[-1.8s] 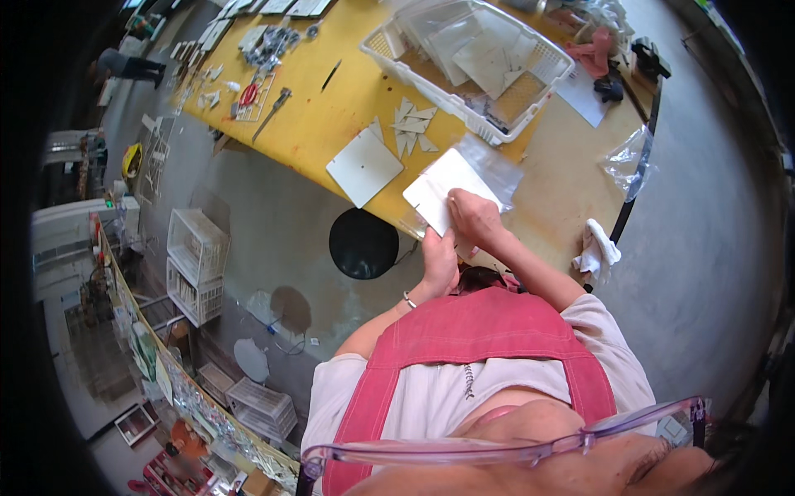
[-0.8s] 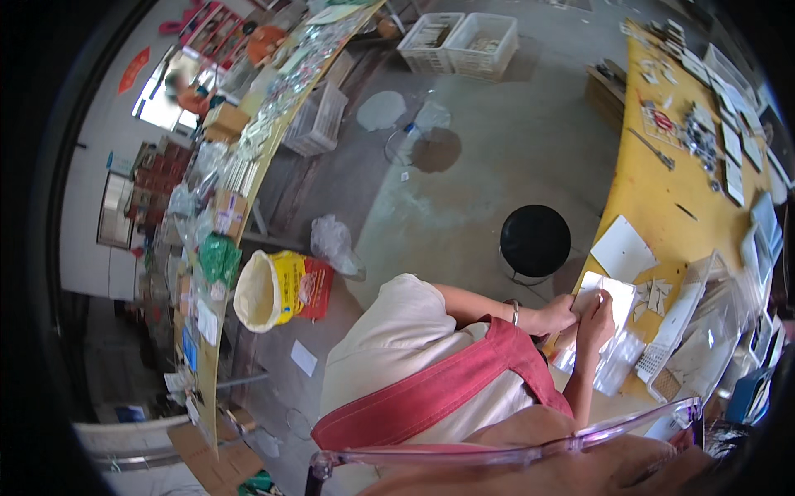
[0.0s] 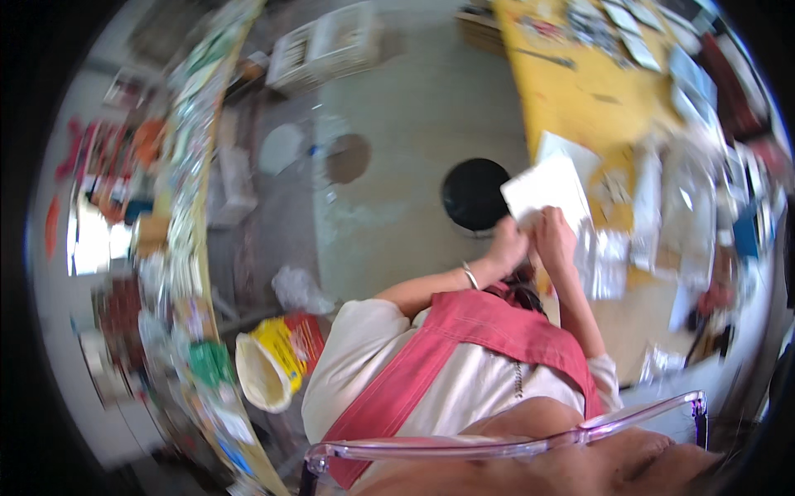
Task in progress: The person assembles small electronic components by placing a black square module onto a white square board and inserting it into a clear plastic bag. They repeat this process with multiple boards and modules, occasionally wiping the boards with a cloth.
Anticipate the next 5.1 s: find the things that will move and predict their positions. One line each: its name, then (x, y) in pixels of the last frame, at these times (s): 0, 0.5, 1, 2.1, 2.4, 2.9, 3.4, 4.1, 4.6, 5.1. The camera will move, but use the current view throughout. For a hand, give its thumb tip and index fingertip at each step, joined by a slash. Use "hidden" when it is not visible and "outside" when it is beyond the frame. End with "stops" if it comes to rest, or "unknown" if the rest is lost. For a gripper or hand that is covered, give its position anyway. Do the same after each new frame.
white square board: (547, 195) (561, 202) (610, 270) (653, 321) (648, 319) (649, 307) (620, 292) (631, 295) (629, 289) (626, 289)
clear zip bag: hidden hidden (587, 256) (649, 320) (645, 319) (642, 306) (604, 287) (628, 293) (624, 289) (620, 289)
black square module: hidden hidden hidden (654, 313) (648, 308) hidden hidden (633, 284) (627, 281) (623, 277)
small clear packet of hardware: hidden hidden hidden hidden hidden (671, 239) (574, 286) hidden hidden hidden
left hand: (529, 227)/(535, 222) (543, 228)/(548, 220) (573, 268)/(572, 276) (645, 237)/(647, 240) (642, 239)/(644, 239) (680, 233)/(681, 231) (581, 275)/(584, 277) (586, 191)/(586, 185) (600, 197)/(608, 186) (605, 197)/(603, 194)
right hand: (542, 220)/(545, 213) (545, 240)/(549, 237) (572, 275)/(577, 273) (648, 342)/(650, 340) (646, 340)/(647, 338) (638, 326)/(641, 323) (595, 297)/(600, 296) (627, 315)/(631, 312) stops

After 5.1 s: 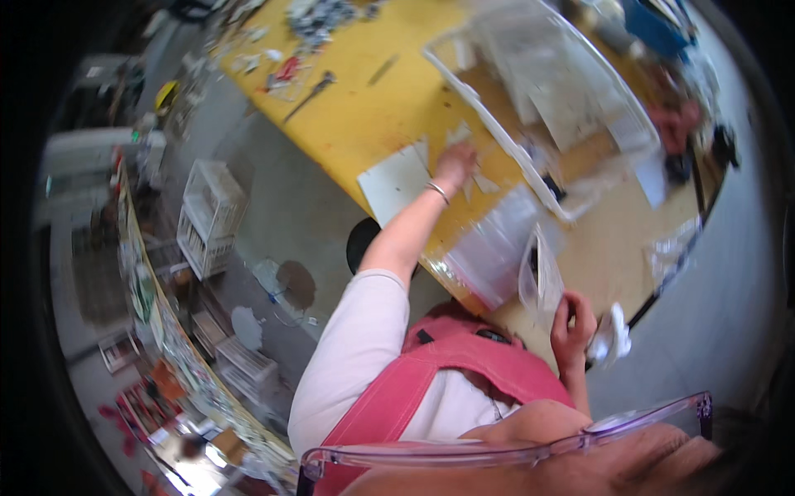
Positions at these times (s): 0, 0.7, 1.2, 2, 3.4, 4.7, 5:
white square board: (547, 269) (548, 269) (495, 273) (394, 324) (564, 266) (558, 269) (540, 275)
clear zip bag: (539, 277) (546, 274) (491, 281) (382, 316) (549, 272) (535, 272) (527, 282)
pale triangular pieces: (465, 167) (475, 155) (466, 303) (395, 310) hidden hidden hidden
left hand: (475, 158)/(472, 156) (473, 167)/(467, 163) (477, 327)/(481, 321) (395, 304)/(405, 306) (541, 134)/(548, 128) (502, 254)/(505, 246) (516, 279)/(520, 264)
right hand: (565, 300)/(565, 297) (572, 292)/(572, 288) (519, 282)/(518, 276) (404, 315)/(401, 312) (561, 303)/(564, 297) (544, 298)/(547, 294) (520, 303)/(524, 299)

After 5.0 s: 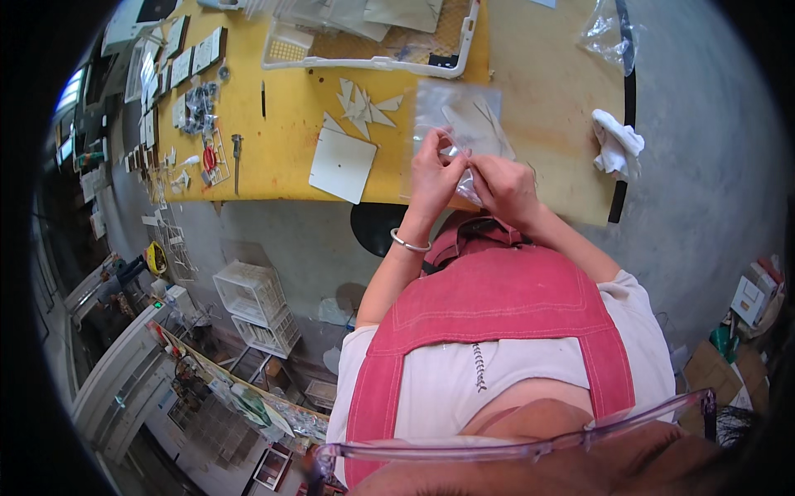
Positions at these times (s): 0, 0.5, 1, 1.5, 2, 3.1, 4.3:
white square board: (476, 134) (500, 182) (423, 185) hidden hidden (372, 10) outside
clear zip bag: (470, 149) (485, 177) (424, 181) (428, 231) (440, 233) outside outside
left hand: (461, 154)/(454, 140) (429, 149)/(429, 133) (363, 167)/(367, 160) (442, 204)/(440, 203) (448, 206)/(448, 206) outside (293, 54)/(281, 53)
right hand: (478, 170)/(476, 164) (516, 163)/(509, 153) (512, 163)/(514, 161) (471, 210)/(466, 197) (466, 206)/(468, 199) (417, 67)/(414, 28) (404, 6)/outside

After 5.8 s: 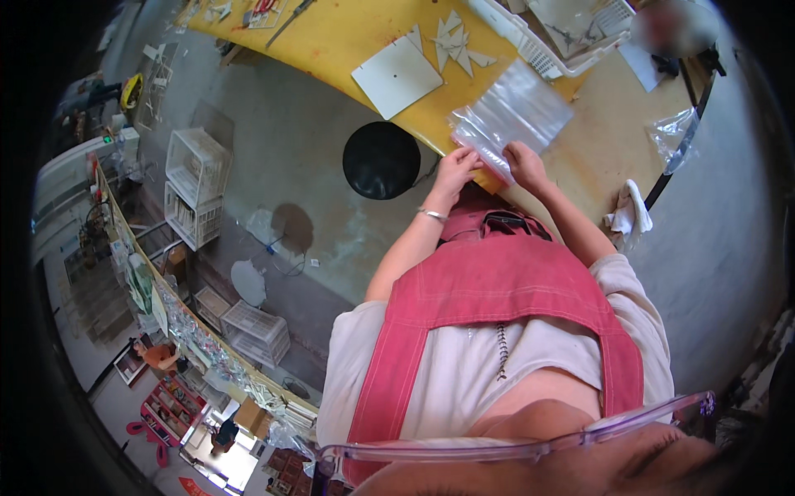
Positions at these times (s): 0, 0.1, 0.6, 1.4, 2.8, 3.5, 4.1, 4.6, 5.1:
clear zip bag: (512, 119) (513, 118) (516, 119) (518, 126) (532, 117) (595, 128) (529, 142) (523, 118) (523, 118)
black square module: (551, 60) (551, 60) (551, 60) (551, 60) (551, 60) (551, 60) (544, 70) (382, 93) (385, 112)
left hand: (474, 154)/(477, 153) (475, 145)/(477, 145) (491, 140)/(488, 142) (505, 142)/(498, 148) (497, 100)/(499, 82) (561, 41)/(562, 38) (550, 59)/(548, 61) (382, 85)/(384, 89) (377, 110)/(377, 119)
right hand: (507, 154)/(508, 154) (508, 154)/(509, 155) (504, 158)/(507, 147) (508, 154)/(509, 155) (556, 163)/(565, 166) (619, 192)/(631, 172) (538, 202)/(528, 182) (482, 128)/(475, 116) (425, 100)/(429, 89)

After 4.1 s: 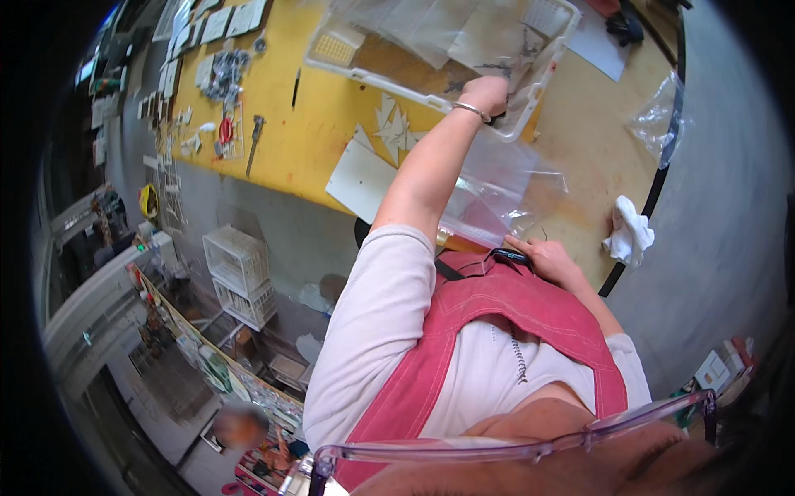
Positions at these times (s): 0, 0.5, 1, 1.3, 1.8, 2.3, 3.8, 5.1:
clear zip bag: (507, 192) (492, 174) (492, 174) (492, 174) (492, 174) (492, 174) (497, 180) (475, 184)
black square module: (496, 114) (358, 198) (371, 205) (361, 207) (364, 222) (367, 244) (429, 259) (440, 270)
white square board: (363, 181) (363, 181) (359, 182) (358, 184) (360, 203) (378, 231) (428, 263) (435, 278)
left hand: (498, 98)/(498, 97) (354, 192)/(358, 192) (362, 207)/(366, 214) (351, 208)/(354, 214) (354, 224)/(360, 224) (357, 253)/(357, 246) (414, 272)/(413, 255) (423, 281)/(423, 267)
right hand: (527, 255)/(513, 239) (451, 209)/(442, 198) (396, 190)/(398, 173) (392, 193)/(391, 175) (398, 207)/(383, 178) (394, 220)/(391, 208) (499, 210)/(504, 194) (468, 221)/(469, 214)

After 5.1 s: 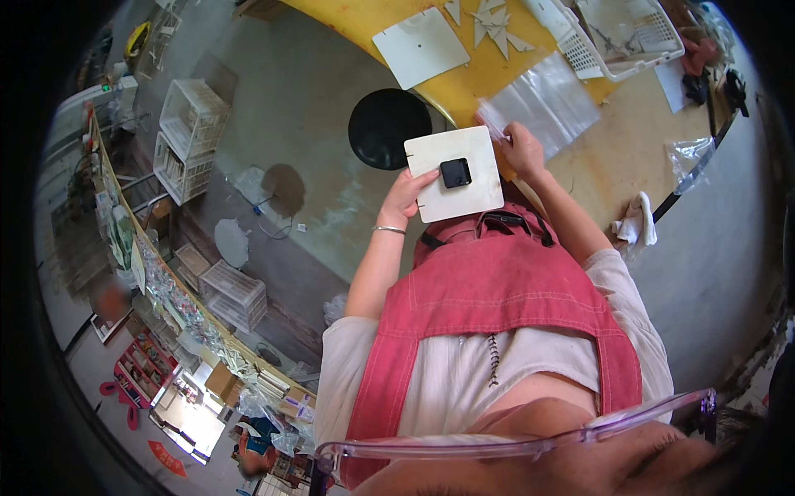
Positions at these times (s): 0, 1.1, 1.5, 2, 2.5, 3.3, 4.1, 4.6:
clear zip bag: (538, 105) (542, 112) (557, 100) stops
black square module: (455, 172) (467, 161) (469, 159) (562, 121) (552, 123) (531, 127) stops
white square board: (453, 174) (465, 162) (464, 150) (441, 104) (482, 130) (442, 101) (351, 72) (366, 25)
left hand: (436, 172)/(440, 159) (447, 160)/(451, 147) (444, 154)/(448, 137) (431, 133)/(424, 109) (470, 168)/(474, 150) (415, 119)/(423, 101) (358, 84)/(352, 74) (378, 42)/(369, 24)
right hand: (505, 139)/(508, 134) (518, 151)/(521, 141) (484, 173)/(472, 148) (568, 126)/(565, 113) (552, 121)/(524, 114) (556, 124)/(528, 117) (549, 125)/(532, 127) (551, 120)/(532, 123)

